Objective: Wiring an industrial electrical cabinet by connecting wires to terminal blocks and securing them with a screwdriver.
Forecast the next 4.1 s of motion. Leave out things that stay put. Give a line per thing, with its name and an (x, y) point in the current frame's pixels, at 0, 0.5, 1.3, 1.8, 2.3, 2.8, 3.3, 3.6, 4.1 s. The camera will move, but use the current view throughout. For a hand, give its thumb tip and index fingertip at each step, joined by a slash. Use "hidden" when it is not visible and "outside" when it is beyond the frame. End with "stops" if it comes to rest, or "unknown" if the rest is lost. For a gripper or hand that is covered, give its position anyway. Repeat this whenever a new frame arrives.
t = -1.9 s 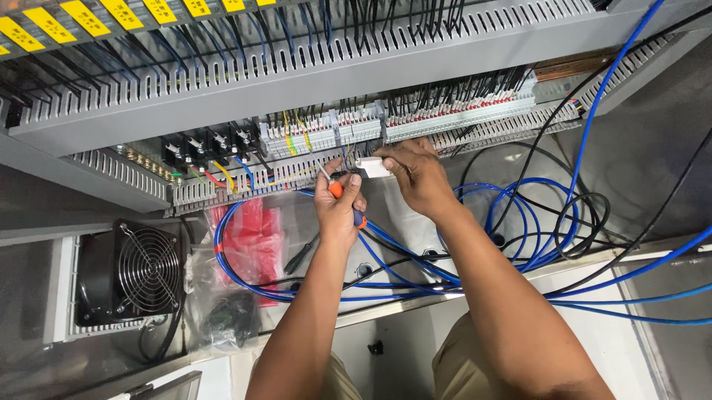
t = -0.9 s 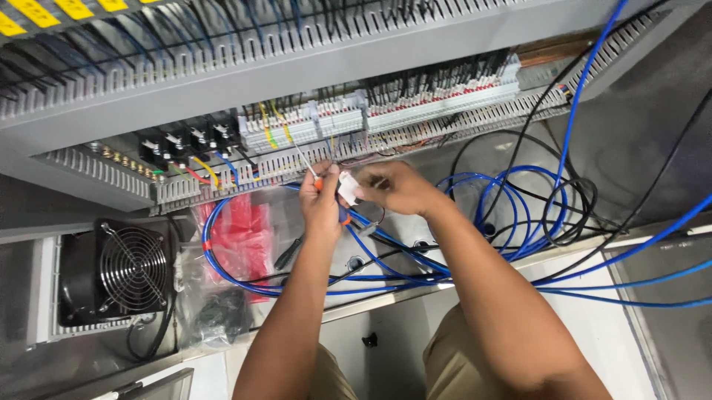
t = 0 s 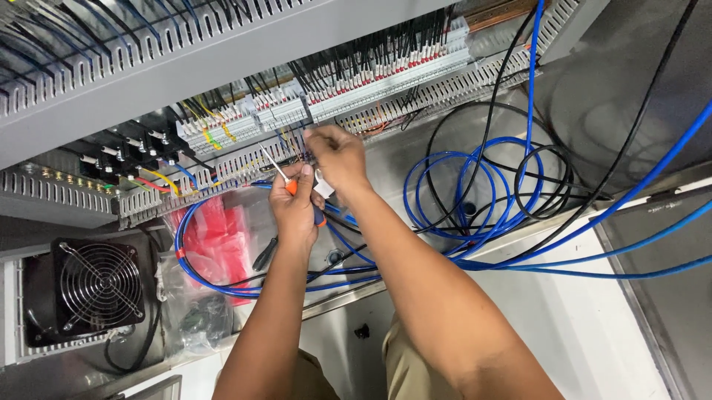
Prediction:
right hand: (307, 132)/(307, 133) (322, 129)/(318, 125) (342, 122)/(340, 119) (346, 124)/(342, 120) (352, 126)/(350, 119) (376, 115)/(372, 110) (340, 139)/(343, 142) (330, 145)/(329, 129) (317, 144)/(329, 130)

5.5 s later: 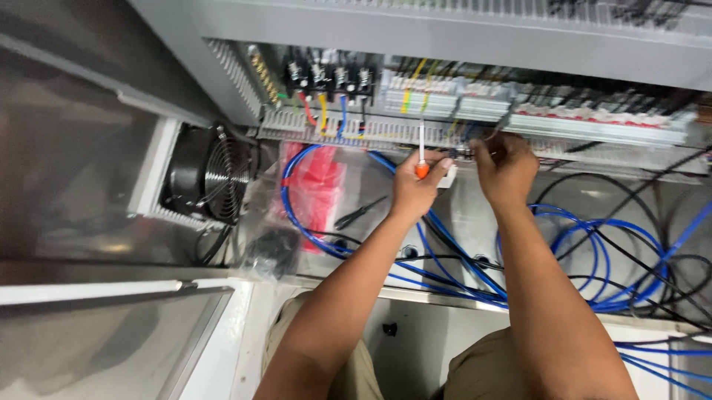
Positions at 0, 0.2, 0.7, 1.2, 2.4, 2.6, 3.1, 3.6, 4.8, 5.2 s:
orange-handled screwdriver: (422, 169) (422, 171) (426, 169) (405, 164) (384, 184) (380, 185) (380, 183) (375, 187) (350, 205) (352, 205)
black fan power cord: (214, 249) (214, 249) (214, 249) (214, 249) (214, 249) (214, 249) (230, 254) (230, 253) (204, 245) (202, 248)
left hand: (451, 163)/(445, 159) (449, 164)/(445, 161) (448, 162)/(443, 160) (415, 159)/(417, 181) (310, 200)/(295, 202) (280, 192)/(270, 197) (268, 216)/(269, 218) (285, 216)/(279, 216) (210, 227)/(218, 224) (210, 232)/(214, 229)
right hand: (478, 143)/(487, 147) (502, 149)/(509, 151) (506, 148)/(509, 143) (455, 165)/(464, 182) (374, 196)/(373, 189) (371, 199)/(369, 189) (372, 192)/(370, 185) (369, 197)/(366, 191) (340, 215)/(340, 203) (341, 214)/(340, 206)

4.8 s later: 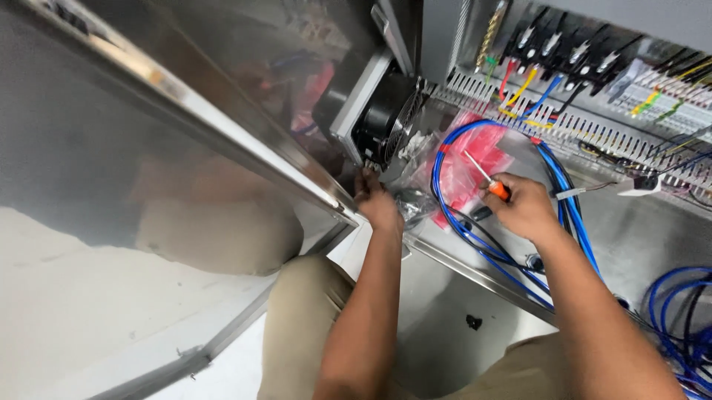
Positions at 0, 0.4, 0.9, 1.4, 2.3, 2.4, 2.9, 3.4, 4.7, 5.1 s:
right hand: (484, 195)/(486, 183) (486, 195)/(487, 186) (493, 190)/(493, 181) stops

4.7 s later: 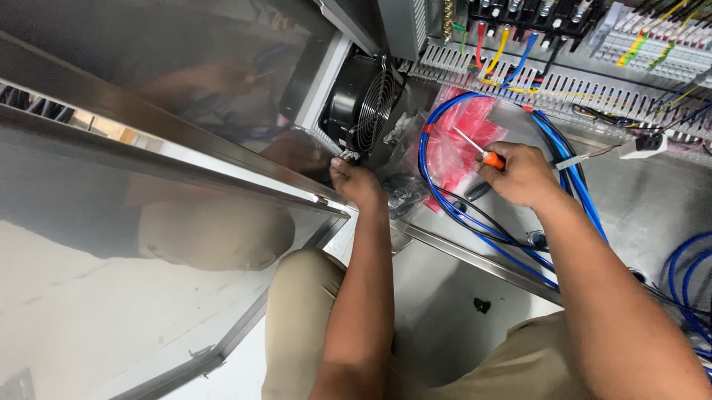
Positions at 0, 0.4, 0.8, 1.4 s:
black fan power cord: (344, 167) (343, 165) (343, 163) (364, 164)
left hand: (337, 149)/(352, 153) (340, 146)/(352, 150) (332, 155)/(340, 155) (379, 170)/(342, 165)
right hand: (481, 170)/(480, 157) (482, 168)/(482, 156) (483, 171)/(481, 160) (495, 152)/(488, 144)

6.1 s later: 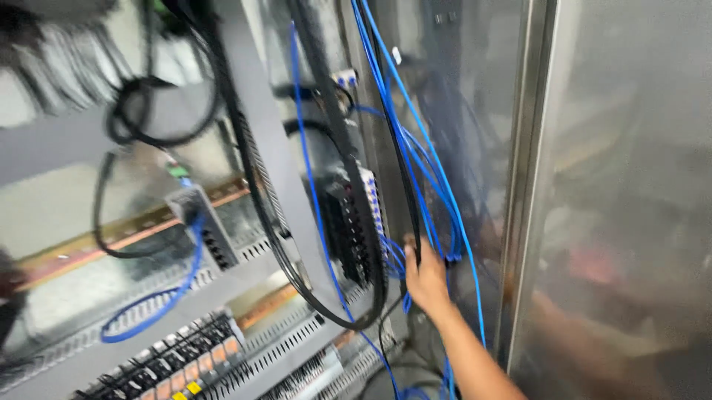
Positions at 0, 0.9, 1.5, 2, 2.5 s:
right hand: (408, 246)/(407, 239) (405, 260)/(414, 241) (399, 289)/(415, 260) outside outside

